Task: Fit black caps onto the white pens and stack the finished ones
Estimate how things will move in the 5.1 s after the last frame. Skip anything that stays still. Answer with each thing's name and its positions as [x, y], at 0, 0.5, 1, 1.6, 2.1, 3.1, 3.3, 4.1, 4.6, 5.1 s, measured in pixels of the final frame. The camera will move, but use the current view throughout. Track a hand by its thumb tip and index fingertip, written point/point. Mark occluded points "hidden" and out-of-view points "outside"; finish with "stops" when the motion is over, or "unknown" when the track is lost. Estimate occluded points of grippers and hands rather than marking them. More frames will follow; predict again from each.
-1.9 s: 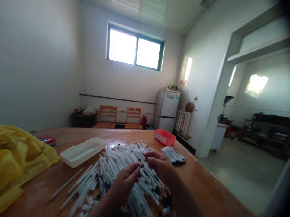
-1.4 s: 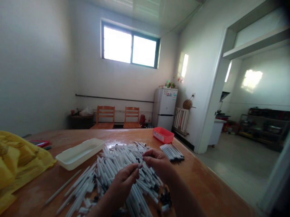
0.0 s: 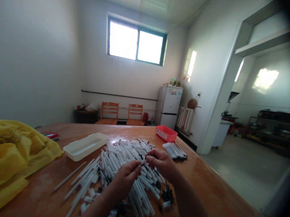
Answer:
left hand: [143, 167]/[147, 168] [144, 168]/[147, 171] [143, 168]/[146, 168] [143, 168]/[145, 170] [143, 168]/[146, 169] [143, 168]/[146, 170] [144, 168]/[146, 170] [144, 170]/[145, 174] [146, 167]/[147, 171] [144, 164]/[144, 165]
right hand: [147, 158]/[147, 159] [147, 157]/[149, 161] [146, 157]/[148, 163] [146, 155]/[150, 165] [147, 155]/[149, 164] [146, 158]/[149, 162] [146, 156]/[149, 162] [146, 155]/[148, 162] [148, 154]/[146, 159] [154, 149]/[152, 152]

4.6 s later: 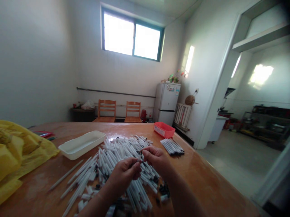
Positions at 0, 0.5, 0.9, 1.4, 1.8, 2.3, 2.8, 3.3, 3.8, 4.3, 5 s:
white pen: [139, 161] [139, 161] [131, 158] [131, 158] [131, 159] [128, 157] [122, 154] [120, 153] [123, 154] [125, 153] [126, 154]
black pen cap: hidden hidden hidden hidden hidden [169, 171] [138, 159] [136, 162] [135, 161] [139, 158] [139, 159]
left hand: [142, 163]/[144, 167] [141, 160]/[141, 161] [134, 155]/[135, 155] [135, 155]/[135, 154] [134, 155]/[135, 155] [131, 152]/[131, 151] [121, 148]/[118, 148] [119, 147]/[116, 149] [122, 148]/[120, 150] [127, 151]/[124, 152] [128, 152]/[126, 153]
right hand: [144, 151]/[143, 155] [150, 146]/[149, 149] [160, 145]/[159, 147] [169, 201]/[165, 198] [170, 209]/[163, 203] [171, 176]/[169, 175] [140, 156]/[143, 155] [137, 162]/[139, 161] [136, 163]/[137, 161] [140, 160]/[142, 159] [139, 160]/[141, 159]

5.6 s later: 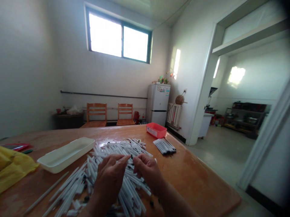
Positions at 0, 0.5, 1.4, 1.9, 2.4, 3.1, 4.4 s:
white pen: [128, 157] [140, 146] [156, 147] stops
left hand: [125, 165]/[130, 156] [123, 161]/[120, 148] [121, 161]/[120, 152] [121, 160]/[119, 152] [119, 160]/[119, 155] [125, 164]/[126, 160] [126, 159]/[127, 162]
right hand: [136, 158]/[136, 165] [145, 151]/[147, 156] [160, 151]/[162, 152] [161, 150]/[161, 153] [148, 173]/[149, 172] [151, 169]/[152, 171] [158, 168]/[161, 169]

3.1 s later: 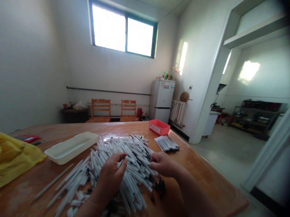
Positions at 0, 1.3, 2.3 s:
left hand: [127, 159]/[127, 156] [127, 155]/[128, 158] [122, 153]/[124, 158]
right hand: [153, 166]/[153, 167] [160, 165]/[162, 166] [157, 191]/[158, 180]

